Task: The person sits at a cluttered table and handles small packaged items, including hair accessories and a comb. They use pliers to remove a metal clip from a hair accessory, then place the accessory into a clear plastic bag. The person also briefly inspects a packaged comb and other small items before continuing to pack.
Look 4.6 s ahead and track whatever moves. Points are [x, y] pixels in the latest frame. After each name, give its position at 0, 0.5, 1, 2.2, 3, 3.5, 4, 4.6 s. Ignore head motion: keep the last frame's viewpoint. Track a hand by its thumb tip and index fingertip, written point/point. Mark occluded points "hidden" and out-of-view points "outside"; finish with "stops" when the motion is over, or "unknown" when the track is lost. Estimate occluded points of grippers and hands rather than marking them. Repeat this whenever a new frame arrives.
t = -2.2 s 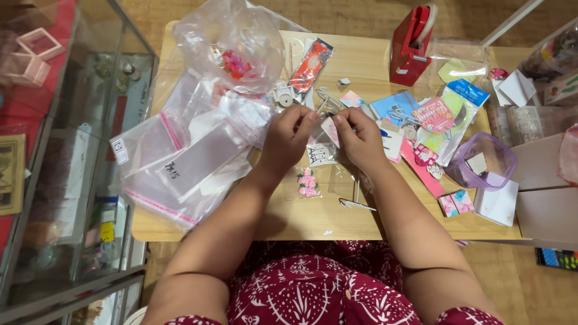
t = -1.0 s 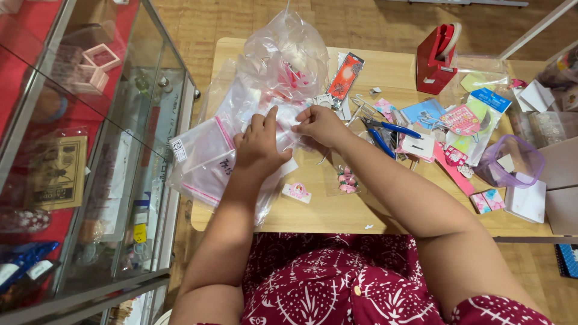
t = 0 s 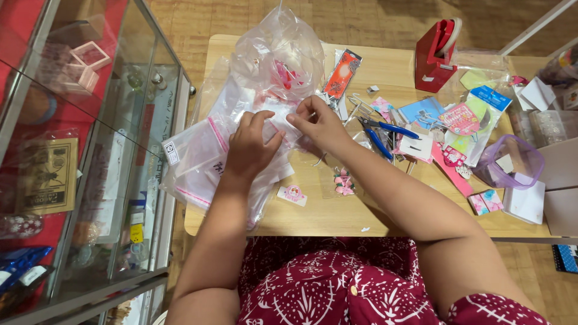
pink flower hair clip: [342, 178] [342, 178] [342, 178] [359, 172] [355, 172] stops
pink flower hair clip: [344, 188] [344, 188] [344, 188] [356, 180] [359, 182] [353, 183] [353, 182] [350, 180]
small clear plastic bag: [287, 120] [301, 120] [326, 141] [315, 164] [347, 178] stops
left hand: [283, 135]/[270, 114] [282, 134]/[271, 116] [322, 159]/[313, 126] [304, 156]/[311, 160] [348, 177]/[343, 174] [345, 179]/[343, 181] [346, 181]/[347, 176] [345, 178]/[347, 173]
right hand: [288, 118]/[298, 113] [312, 108]/[309, 107] [361, 135]/[355, 138] [366, 175]/[366, 165] [388, 162]/[381, 158] [383, 172]/[386, 165] [377, 178]/[371, 169] [385, 171]/[380, 162]

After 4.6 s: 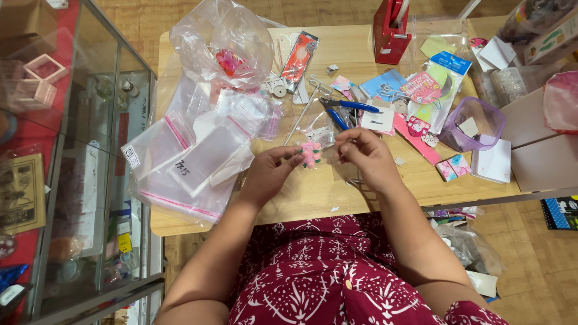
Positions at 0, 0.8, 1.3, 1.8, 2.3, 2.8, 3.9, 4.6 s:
pink flower hair clip: [311, 149] [317, 98] [306, 108] [308, 109] [322, 96] [335, 90] [324, 104] [322, 100]
pink flower hair clip: [310, 160] [315, 112] [302, 120] [303, 120] [299, 116] [299, 129] stops
small clear plastic bag: [304, 158] [295, 125] [289, 127] [288, 131] [283, 128] [284, 140] [291, 128] [298, 121]
left hand: [303, 159]/[307, 154] [306, 109]/[314, 106] [295, 113]/[301, 114] [294, 115]/[299, 113] [287, 110]/[292, 108] [289, 123]/[284, 125] [299, 115]/[303, 113] [300, 109]/[300, 114]
right hand: [343, 147]/[339, 139] [348, 95]/[350, 87] [326, 113]/[325, 106] [321, 114]/[316, 104] [331, 101]/[329, 98] [346, 91]/[344, 88] [335, 101]/[330, 93] [334, 97]/[330, 92]

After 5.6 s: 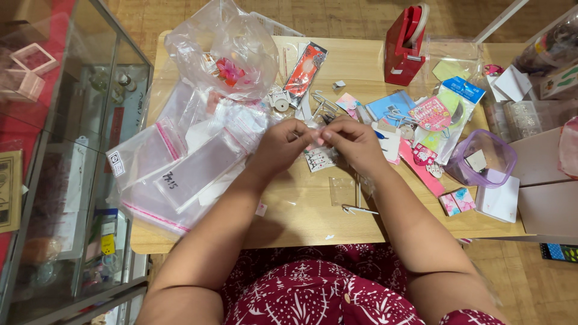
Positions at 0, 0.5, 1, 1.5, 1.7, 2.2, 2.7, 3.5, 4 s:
left hand: [317, 138]/[314, 140] [316, 145]/[315, 143] [317, 147]/[313, 148] [319, 149]/[311, 151] [317, 148]/[313, 150] [322, 147]/[318, 135] [321, 155]/[316, 153] [311, 136]/[309, 147] [315, 139]/[312, 146]
right hand: [325, 135]/[322, 136] [328, 134]/[328, 132] [324, 144]/[328, 139] [323, 150]/[325, 143] [323, 148]/[322, 141] [325, 149]/[323, 143] [330, 145]/[326, 146] [340, 137]/[337, 123] [333, 147]/[331, 141]

